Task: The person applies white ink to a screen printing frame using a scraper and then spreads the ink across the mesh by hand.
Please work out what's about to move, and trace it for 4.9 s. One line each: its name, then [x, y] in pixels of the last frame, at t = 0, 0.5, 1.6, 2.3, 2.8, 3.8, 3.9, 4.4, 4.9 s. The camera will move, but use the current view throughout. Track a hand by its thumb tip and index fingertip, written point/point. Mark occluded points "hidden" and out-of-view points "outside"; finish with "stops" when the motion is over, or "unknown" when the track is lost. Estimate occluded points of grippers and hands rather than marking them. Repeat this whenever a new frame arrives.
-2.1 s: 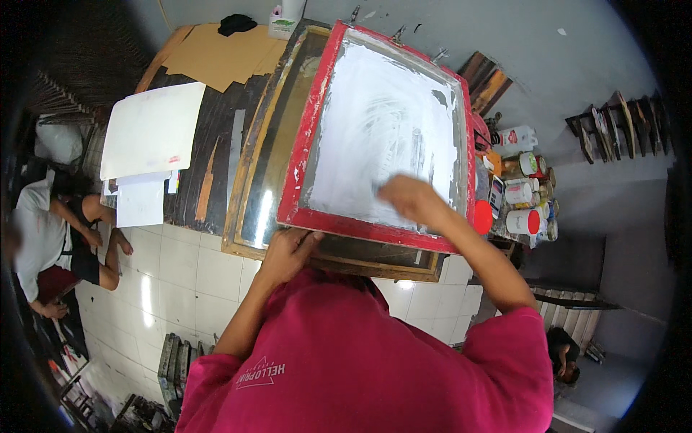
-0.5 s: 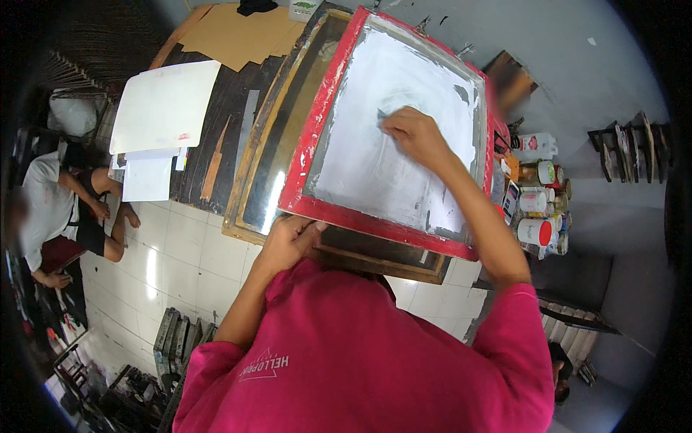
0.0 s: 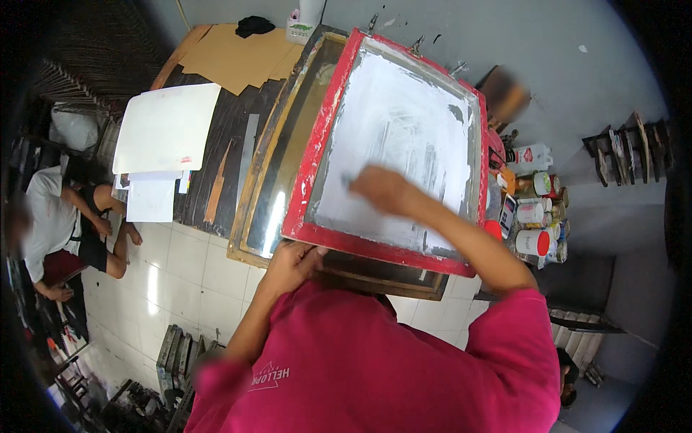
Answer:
small gray ink scraper: [347, 181] [372, 141] [404, 200] [393, 216] [426, 175] [348, 185] [386, 103] [369, 91] [360, 158]
right hand: [370, 176]/[362, 174] [391, 148]/[377, 143] [423, 199]/[410, 192] [417, 216]/[403, 213] [431, 196]/[422, 187] [371, 187]/[359, 185] [389, 126]/[378, 120] [373, 109]/[362, 105] [393, 155]/[382, 148]

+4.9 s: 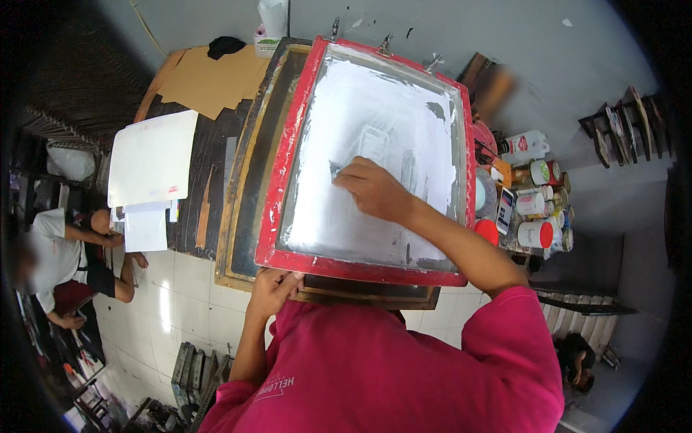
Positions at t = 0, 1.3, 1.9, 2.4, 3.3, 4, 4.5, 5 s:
small gray ink scraper: [335, 171] [409, 222] [312, 231] [322, 223] [337, 97] [388, 137] [435, 144] [410, 169]
left hand: [301, 271]/[302, 281] [302, 263]/[309, 268] [303, 265]/[308, 272] [303, 265]/[304, 277] [303, 271]/[302, 280] stops
right hand: [370, 163]/[356, 158] [406, 228]/[402, 223] [336, 238]/[332, 232] [333, 222]/[324, 221] [346, 108]/[340, 104] [401, 137]/[396, 135] [439, 158]/[435, 154] [419, 186]/[415, 181]

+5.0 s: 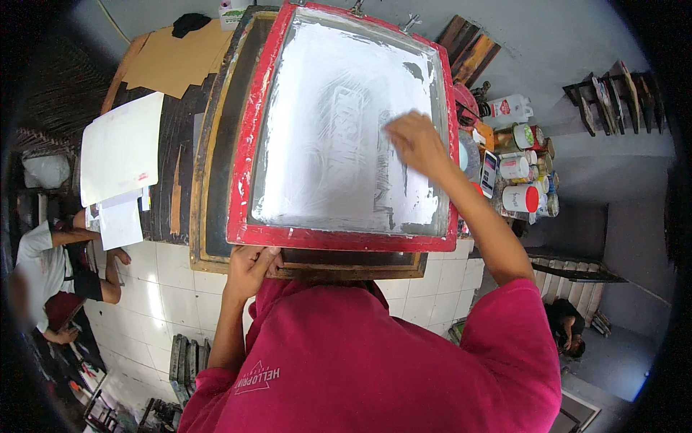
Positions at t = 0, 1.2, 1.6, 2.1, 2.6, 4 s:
small gray ink scraper: [385, 131] [376, 215] [399, 213] [394, 105] [414, 150] [383, 141]
right hand: [395, 148]/[391, 143] [390, 222]/[383, 219] [404, 210]/[401, 208] [397, 111]/[393, 109] [417, 163]/[414, 151] [384, 153]/[375, 145]

